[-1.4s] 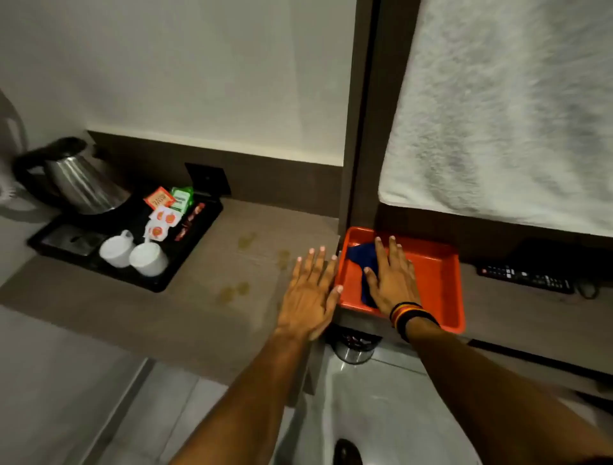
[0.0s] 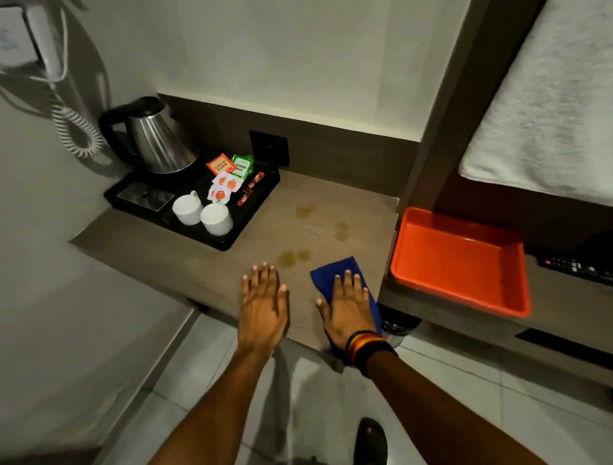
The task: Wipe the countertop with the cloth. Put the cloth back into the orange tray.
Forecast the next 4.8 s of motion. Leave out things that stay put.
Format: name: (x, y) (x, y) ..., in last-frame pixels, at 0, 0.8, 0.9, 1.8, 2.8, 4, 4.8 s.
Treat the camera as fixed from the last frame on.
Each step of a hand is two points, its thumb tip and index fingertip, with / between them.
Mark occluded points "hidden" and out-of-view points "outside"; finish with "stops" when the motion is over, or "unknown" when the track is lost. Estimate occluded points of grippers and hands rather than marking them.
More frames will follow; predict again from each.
blue cloth: (345, 288) (314, 299) (331, 297) (315, 290) (312, 225) (307, 292) (372, 276)
left hand: (283, 286)/(272, 264) (254, 268)/(245, 246) (252, 269)/(244, 249) (253, 269)/(249, 249) (255, 268)/(251, 246) (253, 268)/(249, 247) (282, 265)/(274, 243)
right hand: (321, 296)/(339, 273) (298, 293)/(295, 271) (316, 284)/(313, 263) (300, 279)/(295, 259) (295, 211)/(296, 200) (293, 286)/(283, 266) (376, 253)/(372, 236)

